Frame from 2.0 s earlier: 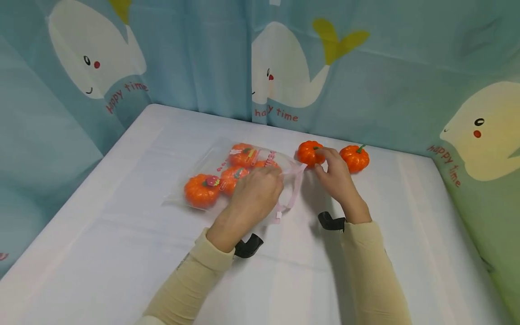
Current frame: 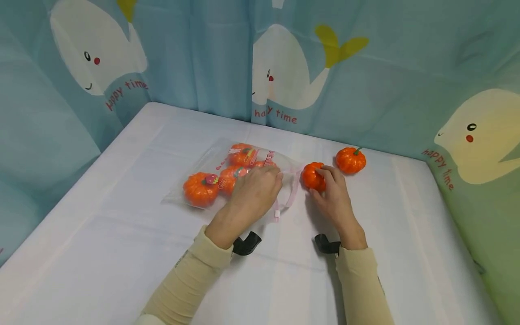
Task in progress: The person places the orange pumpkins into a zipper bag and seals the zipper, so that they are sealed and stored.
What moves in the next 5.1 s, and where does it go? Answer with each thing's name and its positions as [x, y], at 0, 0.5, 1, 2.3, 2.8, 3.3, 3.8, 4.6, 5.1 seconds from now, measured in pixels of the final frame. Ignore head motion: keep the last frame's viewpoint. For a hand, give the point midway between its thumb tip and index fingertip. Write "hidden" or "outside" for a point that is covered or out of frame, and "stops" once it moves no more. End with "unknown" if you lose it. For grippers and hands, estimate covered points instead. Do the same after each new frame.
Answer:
small orange pumpkin: [314, 177] [313, 184] [316, 186] [297, 197] [298, 195] [293, 198] [289, 189] hidden hidden
left hand: [278, 183] [280, 183] [284, 180] [288, 185] [286, 189] [287, 183] [290, 184] stops
right hand: [314, 181] [316, 185] [317, 187] [293, 198] [298, 194] [299, 195] [291, 193] [290, 201] [288, 198]

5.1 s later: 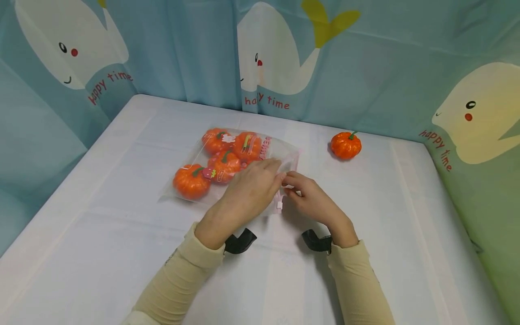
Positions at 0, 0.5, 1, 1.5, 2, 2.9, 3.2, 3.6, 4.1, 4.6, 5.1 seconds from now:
small orange pumpkin: [345, 145] [345, 145] [345, 145] [345, 145] [345, 145] [341, 143] [343, 144] [340, 146] [338, 154] [336, 162] [337, 166]
left hand: [282, 171] [284, 173] [282, 175] [282, 170] [281, 170] [281, 171] [280, 171] [281, 172] [278, 180] stops
right hand: [280, 187] [282, 187] [283, 185] [306, 172] [328, 153] [341, 143] [343, 142] [342, 146] [340, 154] [338, 162] [339, 162]

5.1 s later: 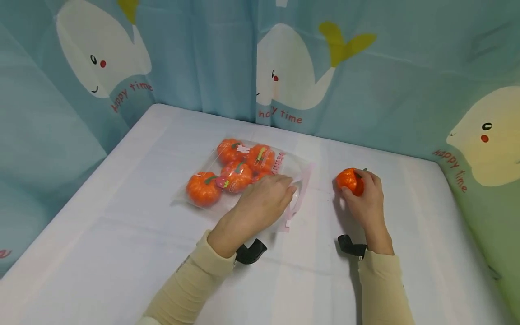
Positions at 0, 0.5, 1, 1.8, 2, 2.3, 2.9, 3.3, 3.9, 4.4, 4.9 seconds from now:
small orange pumpkin: [350, 182] [355, 178] [324, 190] [307, 190] [308, 189] [309, 184] [299, 201] [301, 198] [297, 189] [294, 183] [287, 172]
left hand: [291, 194] [292, 195] [293, 192] [298, 184] [301, 185] [302, 187] [296, 188] [295, 188] [295, 186] [293, 195] [293, 196]
right hand: [352, 178] [355, 176] [324, 188] [308, 190] [308, 187] [309, 184] [301, 200] [304, 198] [300, 193] [303, 195] [298, 193]

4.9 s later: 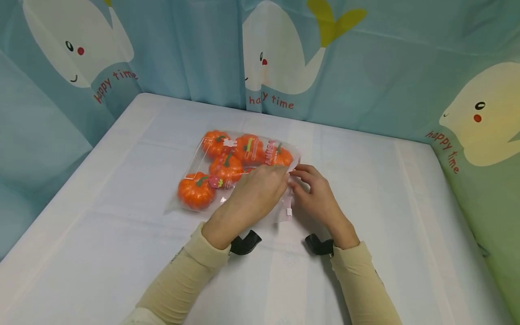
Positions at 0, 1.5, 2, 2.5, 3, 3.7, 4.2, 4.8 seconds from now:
clear zipper bag with pink seal: [236, 174] [235, 179] [236, 182] [238, 184] [239, 183] [258, 164] [269, 158] [281, 165]
small orange pumpkin: hidden hidden [252, 190] [252, 190] [255, 195] [265, 162] [258, 153] [265, 155]
small orange pumpkin: [279, 158] [277, 164] [278, 169] [278, 169] [280, 172] [298, 143] [312, 139] [314, 142]
left hand: [285, 182] [288, 188] [290, 204] [294, 225] [281, 223] [258, 148] [221, 89] [223, 105]
right hand: [290, 179] [294, 179] [304, 183] [304, 189] [308, 186] [326, 138] [360, 116] [374, 126]

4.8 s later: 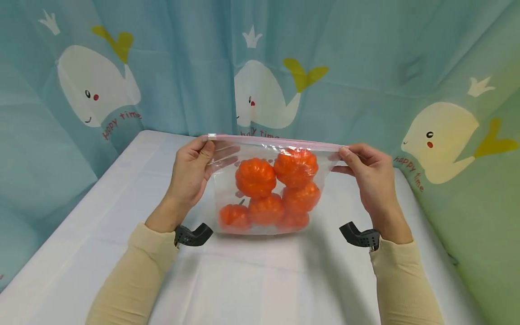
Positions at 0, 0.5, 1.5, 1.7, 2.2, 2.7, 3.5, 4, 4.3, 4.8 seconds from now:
small orange pumpkin: [255, 178] [263, 183] [255, 187] [255, 187] [255, 187] [255, 188] [254, 190] [253, 189] stops
small orange pumpkin: [296, 167] [304, 174] [294, 175] [294, 176] [293, 176] [290, 180] [290, 183] [289, 184] [289, 181] [289, 176]
left hand: [221, 139] [234, 145] [240, 152] [240, 152] [239, 151] [238, 152] [237, 155] [240, 152] [239, 152] [235, 151]
right hand: [339, 152] [344, 156] [348, 142] [342, 134] [279, 129] [228, 143] [222, 149] [235, 151] [247, 150] [273, 152]

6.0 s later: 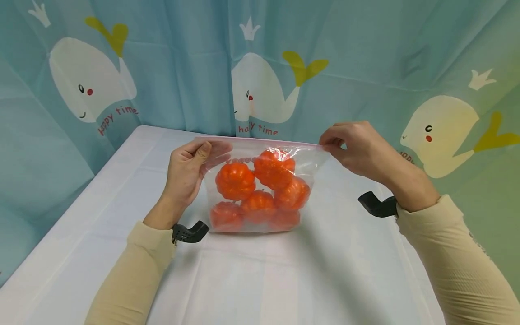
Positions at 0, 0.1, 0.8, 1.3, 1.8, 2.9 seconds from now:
clear zipper bag with pink seal: [260, 184] [260, 184] [260, 189] [262, 186] [265, 177] [263, 196]
small orange pumpkin: [235, 181] [236, 181] [233, 190] [236, 186] hidden [248, 197]
small orange pumpkin: [275, 168] [275, 168] [272, 178] [273, 176] [275, 172] [275, 209]
left hand: [216, 141] [217, 140] [233, 170] [242, 172] [248, 178] [240, 201]
right hand: [324, 150] [323, 150] [301, 179] [298, 176] [301, 172] [295, 219]

